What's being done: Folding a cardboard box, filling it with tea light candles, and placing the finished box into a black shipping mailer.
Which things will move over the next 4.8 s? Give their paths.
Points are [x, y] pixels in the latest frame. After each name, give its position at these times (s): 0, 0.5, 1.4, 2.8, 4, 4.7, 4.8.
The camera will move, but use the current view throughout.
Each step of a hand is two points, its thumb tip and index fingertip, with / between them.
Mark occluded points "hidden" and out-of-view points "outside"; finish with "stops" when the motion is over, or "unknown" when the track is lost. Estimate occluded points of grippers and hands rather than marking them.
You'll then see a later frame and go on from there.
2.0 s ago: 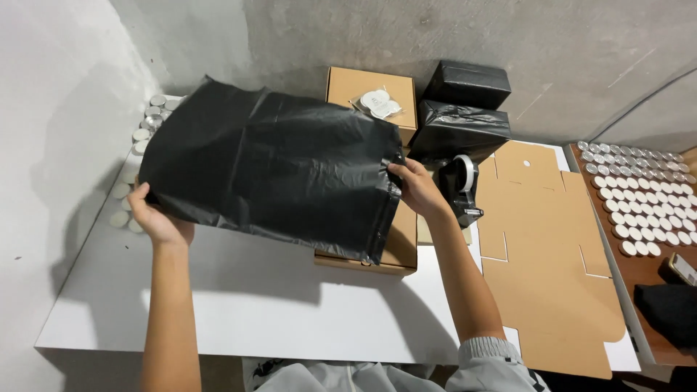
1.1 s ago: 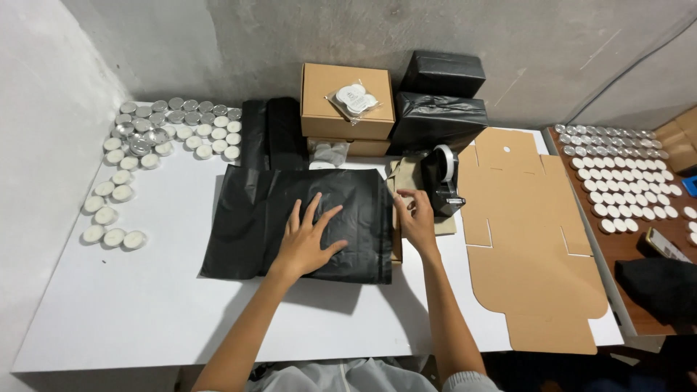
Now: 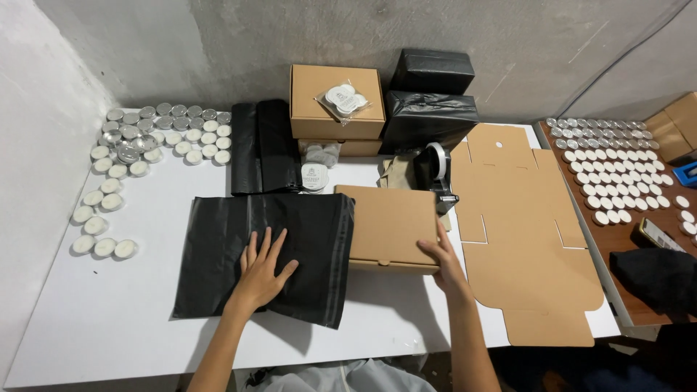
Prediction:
black plastic shipping mailer: [265, 257] [252, 259] [248, 267] [262, 254] [259, 244] [266, 247] [269, 248]
closed brown cardboard box: [388, 228] [410, 236] [396, 243] [392, 242] [383, 232] [388, 227] [391, 226]
left hand: [300, 259]/[285, 232] [333, 280]/[315, 244] [313, 257]/[316, 258] [334, 255]/[332, 255] [335, 257]/[328, 247] [334, 255]/[331, 259] [336, 252]/[334, 257]
right hand: [418, 240]/[433, 211] [456, 258]/[462, 237] [434, 262]/[438, 234] [435, 256]/[437, 230] [417, 250]/[430, 221] [421, 247]/[434, 219] [424, 245]/[436, 216]

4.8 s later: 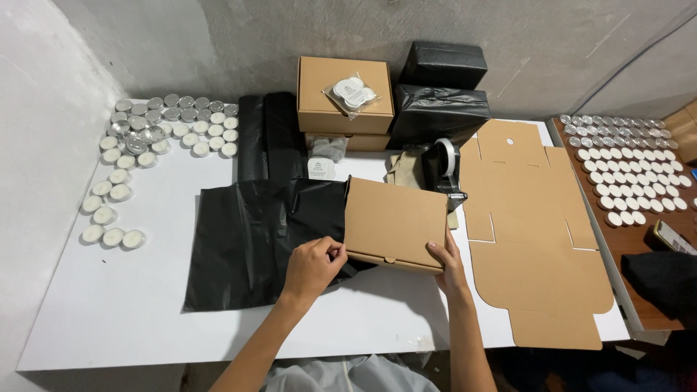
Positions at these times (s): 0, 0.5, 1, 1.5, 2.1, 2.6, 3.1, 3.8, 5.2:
black plastic shipping mailer: [272, 243] [267, 248] [263, 249] [266, 251] [274, 244] [281, 254] [296, 264] [321, 263] [349, 253]
closed brown cardboard box: [395, 224] [388, 235] [386, 238] [388, 238] [391, 239] [389, 236] [393, 234] [388, 181] [376, 169]
left hand: [340, 248]/[337, 253] [342, 237]/[339, 235] [336, 213]/[330, 213] [330, 208]/[331, 208] [354, 215]/[355, 209] [344, 213]/[340, 199] [349, 224]/[332, 213] [341, 197]/[331, 188] [346, 185]/[331, 146]
right hand: [428, 243]/[442, 214] [422, 247]/[433, 218] [420, 252]/[432, 223] [425, 251]/[433, 220] [425, 253]/[432, 220] [423, 251]/[427, 219] [424, 243]/[424, 203] [368, 242]/[387, 215] [391, 206]/[412, 177]

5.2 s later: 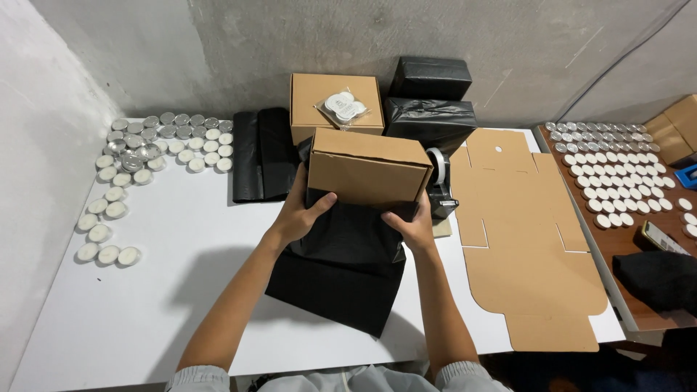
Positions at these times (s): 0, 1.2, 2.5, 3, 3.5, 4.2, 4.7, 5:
black plastic shipping mailer: [342, 259] [348, 232] [346, 217] [354, 214] [359, 216] [356, 225] [351, 233] [354, 235]
closed brown cardboard box: [366, 176] [354, 178] [348, 193] [366, 190] [371, 195] hidden hidden hidden
left hand: [337, 192]/[322, 156] [332, 221]/[313, 182] [324, 231]/[298, 175] [340, 234]/[314, 184] [349, 233]/[318, 179] [296, 174]/[290, 175] [303, 215]/[299, 218] [299, 224]/[302, 221]
right hand: [382, 213]/[402, 183] [374, 239]/[390, 195] [372, 229]/[389, 189] [377, 227]/[395, 191] [382, 234]/[399, 194] [419, 205]/[424, 200] [412, 211]/[421, 213] [410, 217]/[413, 225]

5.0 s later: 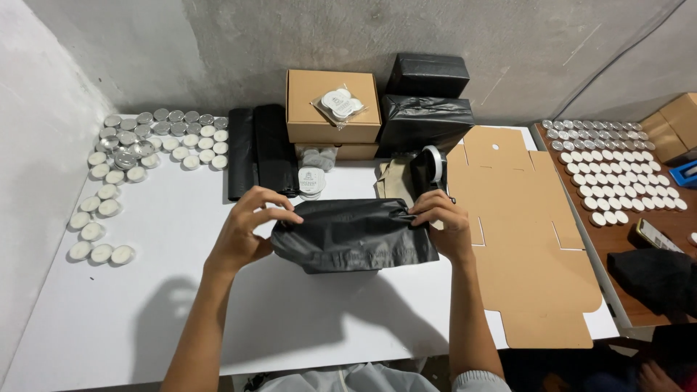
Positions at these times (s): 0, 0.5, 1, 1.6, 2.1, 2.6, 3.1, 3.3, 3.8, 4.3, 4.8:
black plastic shipping mailer: [351, 234] [350, 241] [348, 236] [345, 234] [346, 232] [348, 234] [343, 236] [342, 229] [342, 217] stops
black tape dispenser: [430, 175] [430, 175] [430, 175] [430, 175] [430, 175] [430, 175] [430, 175] [430, 175] [430, 175] [456, 186] [442, 189]
left hand: [295, 223]/[299, 221] [250, 250]/[276, 255] [282, 237]/[266, 228] [304, 268]/[284, 277] [304, 247]/[300, 239] [317, 267]/[292, 230] [335, 259]/[301, 227] [336, 260]/[299, 230] [377, 300]/[361, 304] [434, 221]/[445, 203] [422, 232]/[441, 220]
right hand: [407, 217]/[411, 224] [457, 227]/[420, 221] [411, 252]/[426, 212] [405, 247]/[417, 224] [405, 244]/[411, 227] [443, 191]/[449, 198] [446, 194]/[447, 202] [447, 204]/[445, 209] [447, 211]/[444, 214] [444, 218]/[443, 220] [440, 223]/[439, 225]

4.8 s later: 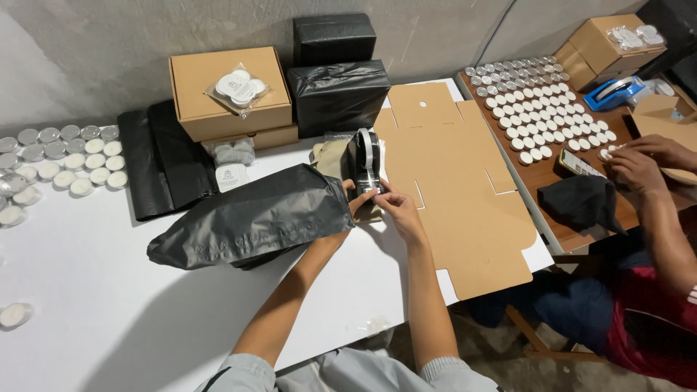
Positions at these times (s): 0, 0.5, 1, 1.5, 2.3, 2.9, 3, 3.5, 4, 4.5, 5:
strip of clear tape: hidden [376, 192] [402, 200] hidden hidden hidden hidden hidden [340, 228] [288, 239] [292, 229]
left hand: [363, 209]/[378, 193] [356, 212]/[374, 193] [371, 257]/[376, 237] [140, 258]/[180, 272] [183, 261]/[191, 268] [209, 254]/[197, 264] [204, 246]/[193, 253] [242, 246]/[221, 214] [240, 241]/[221, 201] [240, 244]/[221, 203] [241, 246]/[224, 207]
right hand: [373, 199]/[374, 200] [369, 198]/[372, 202] [403, 194]/[406, 200] [334, 209]/[375, 147] [329, 214]/[363, 154] [330, 207]/[365, 156] [332, 206]/[366, 160] [331, 203]/[363, 162] [333, 237]/[337, 229] [271, 256]/[288, 226] [272, 240]/[299, 223]

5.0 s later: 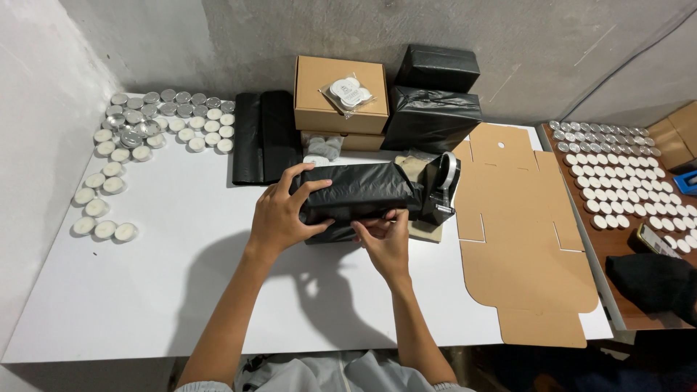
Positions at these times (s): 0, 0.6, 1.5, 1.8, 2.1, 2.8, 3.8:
black plastic shipping mailer: [352, 200] [351, 200] [351, 199] [352, 200] [342, 200] [334, 232] [333, 234]
left hand: [327, 222]/[328, 184] [327, 222]/[329, 187] [326, 222]/[328, 186] [328, 225]/[319, 175] [337, 235]/[302, 179] [320, 207]/[308, 216] [301, 208]/[298, 211]
right hand: [353, 225]/[381, 217] [359, 220]/[384, 212] [356, 220]/[393, 218] [368, 237]/[412, 205] [380, 203]/[410, 167] [366, 200]/[376, 189] [366, 213]/[374, 200]

